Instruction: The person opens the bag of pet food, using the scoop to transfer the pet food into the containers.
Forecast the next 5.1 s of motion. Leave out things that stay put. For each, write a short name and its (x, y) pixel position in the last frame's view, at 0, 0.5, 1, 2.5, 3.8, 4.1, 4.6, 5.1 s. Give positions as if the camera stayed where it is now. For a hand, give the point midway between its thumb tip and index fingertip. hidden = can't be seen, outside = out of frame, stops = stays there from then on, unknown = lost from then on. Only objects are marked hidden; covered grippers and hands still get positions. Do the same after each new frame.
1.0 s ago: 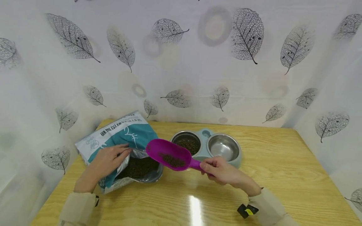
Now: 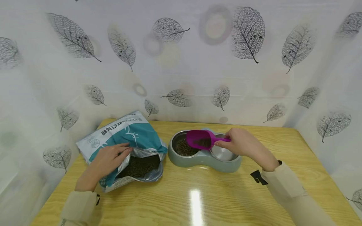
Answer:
magenta plastic scoop: (204, 140) (198, 141) (205, 137) (180, 169) (157, 169) (154, 169) (154, 170) (157, 171)
right hand: (223, 147) (216, 146) (220, 147) (205, 176) (170, 173) (165, 172) (170, 175) (178, 179)

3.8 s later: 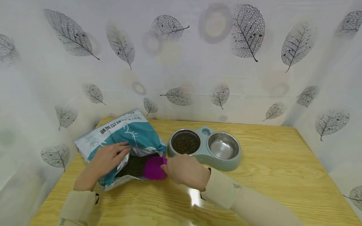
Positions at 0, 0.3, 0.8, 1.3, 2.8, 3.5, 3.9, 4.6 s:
magenta plastic scoop: (157, 168) (153, 168) (153, 168) (157, 170) (181, 156) (202, 137) stops
right hand: (169, 172) (165, 171) (169, 174) (177, 177) (205, 168) (221, 150) (217, 149) (214, 147)

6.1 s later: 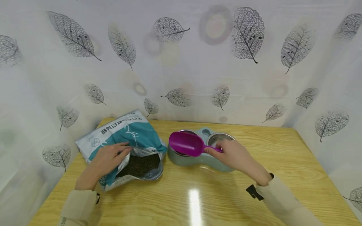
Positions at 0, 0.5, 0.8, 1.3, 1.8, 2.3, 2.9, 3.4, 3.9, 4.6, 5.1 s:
magenta plastic scoop: (192, 145) (180, 167) (170, 173) (162, 171) (156, 169) (152, 168) (157, 170) (163, 173) (163, 174) (168, 166) (187, 158)
right hand: (214, 154) (206, 173) (193, 180) (179, 183) (168, 178) (169, 174) (177, 178) (185, 182) (186, 183) (195, 179) (212, 172)

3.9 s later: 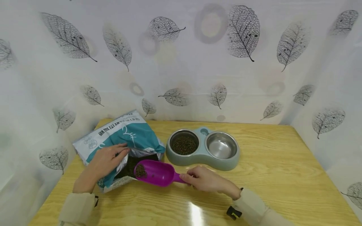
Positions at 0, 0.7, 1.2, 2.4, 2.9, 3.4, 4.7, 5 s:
magenta plastic scoop: (161, 175) (166, 167) (185, 157) (229, 146) (235, 144) (236, 144) (217, 147) (198, 161)
right hand: (184, 183) (193, 178) (210, 171) (248, 159) (253, 158) (254, 160) (237, 166) (221, 177)

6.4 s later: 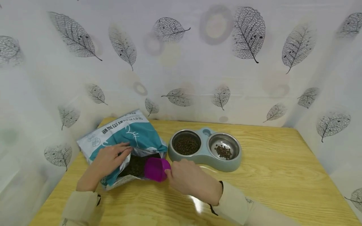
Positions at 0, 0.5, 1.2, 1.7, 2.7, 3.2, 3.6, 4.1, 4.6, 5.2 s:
magenta plastic scoop: (158, 169) (154, 167) (159, 170) (162, 172) (173, 163) (180, 157) (185, 154) (200, 147) (229, 142) (241, 142)
right hand: (172, 175) (170, 170) (179, 175) (185, 178) (200, 173) (208, 170) (213, 168) (227, 163) (251, 156) (258, 155)

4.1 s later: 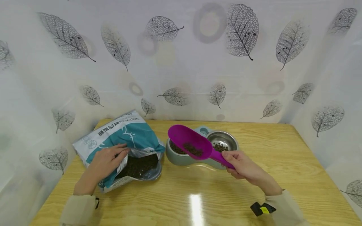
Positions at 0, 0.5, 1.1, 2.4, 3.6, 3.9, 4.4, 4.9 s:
magenta plastic scoop: (197, 146) (225, 140) (237, 140) (238, 140) (182, 169) (173, 170) (162, 171) (153, 168)
right hand: (224, 161) (248, 154) (255, 152) (255, 156) (207, 180) (198, 182) (179, 181) (168, 173)

